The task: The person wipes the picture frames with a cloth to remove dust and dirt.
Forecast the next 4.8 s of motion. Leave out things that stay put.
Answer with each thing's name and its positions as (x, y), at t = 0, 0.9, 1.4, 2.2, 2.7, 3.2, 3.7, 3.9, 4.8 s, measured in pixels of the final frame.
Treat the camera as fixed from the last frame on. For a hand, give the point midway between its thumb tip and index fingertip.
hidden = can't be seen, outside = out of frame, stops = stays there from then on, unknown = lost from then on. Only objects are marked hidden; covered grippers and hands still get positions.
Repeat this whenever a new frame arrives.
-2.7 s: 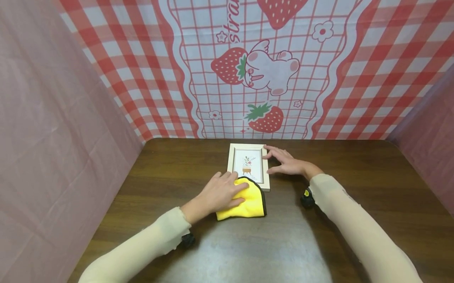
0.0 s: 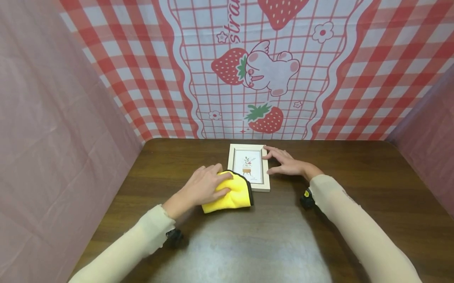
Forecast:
yellow cleaning cloth: (229, 193) (224, 170) (223, 157) (222, 154) (219, 155) (218, 155) (219, 156) (219, 156) (215, 169)
left hand: (235, 183) (228, 158) (225, 145) (223, 144) (233, 149) (233, 151) (234, 150) (233, 151) (232, 164)

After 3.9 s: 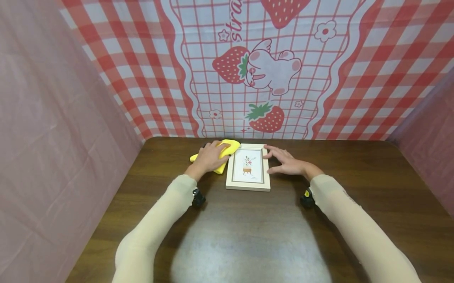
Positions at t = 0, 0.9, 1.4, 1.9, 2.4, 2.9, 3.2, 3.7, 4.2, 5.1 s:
yellow cleaning cloth: (219, 156) (216, 168) (213, 179) (212, 184) (212, 183) (214, 177) (215, 172) (217, 162) (219, 155) (219, 158)
left hand: (234, 150) (232, 163) (231, 174) (230, 180) (230, 178) (231, 171) (232, 165) (233, 156) (233, 149) (235, 151)

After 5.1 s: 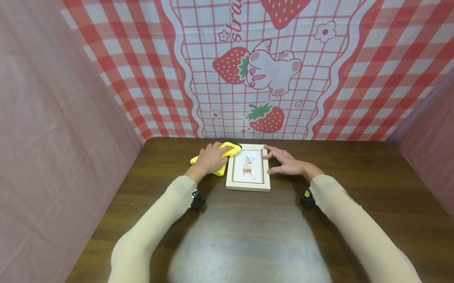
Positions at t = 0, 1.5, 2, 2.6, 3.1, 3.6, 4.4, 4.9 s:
yellow cleaning cloth: (219, 158) (213, 185) (213, 187) (215, 178) (216, 169) (218, 162) (218, 157) (213, 155)
left hand: (235, 152) (232, 179) (231, 181) (233, 171) (234, 163) (234, 155) (234, 149) (229, 147)

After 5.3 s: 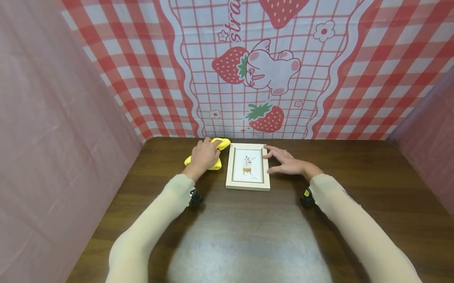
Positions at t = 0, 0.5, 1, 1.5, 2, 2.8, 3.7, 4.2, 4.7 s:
yellow cleaning cloth: (210, 154) (213, 155) (215, 157) (214, 158) (213, 163) (211, 172) (207, 189) (207, 188) (208, 181)
left hand: (224, 145) (227, 146) (231, 149) (232, 150) (231, 154) (230, 164) (227, 181) (226, 179) (228, 173)

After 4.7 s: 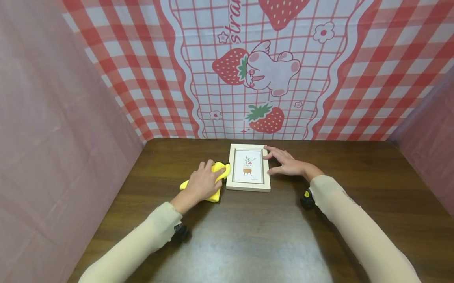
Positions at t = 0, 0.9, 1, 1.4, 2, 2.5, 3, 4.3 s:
yellow cleaning cloth: (209, 182) (213, 167) (213, 165) (215, 160) (214, 160) (213, 165) (212, 171) (208, 191)
left hand: (228, 173) (231, 159) (231, 157) (231, 152) (231, 152) (231, 156) (230, 163) (227, 182)

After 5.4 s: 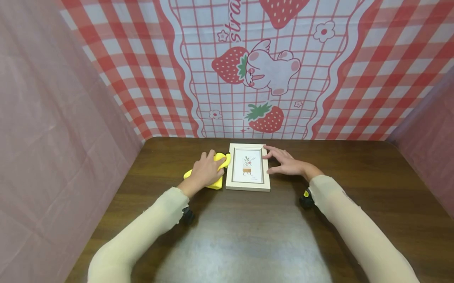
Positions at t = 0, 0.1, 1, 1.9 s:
yellow cleaning cloth: (211, 171) (211, 168) (211, 158) (187, 163)
left hand: (230, 163) (230, 160) (228, 150) (205, 153)

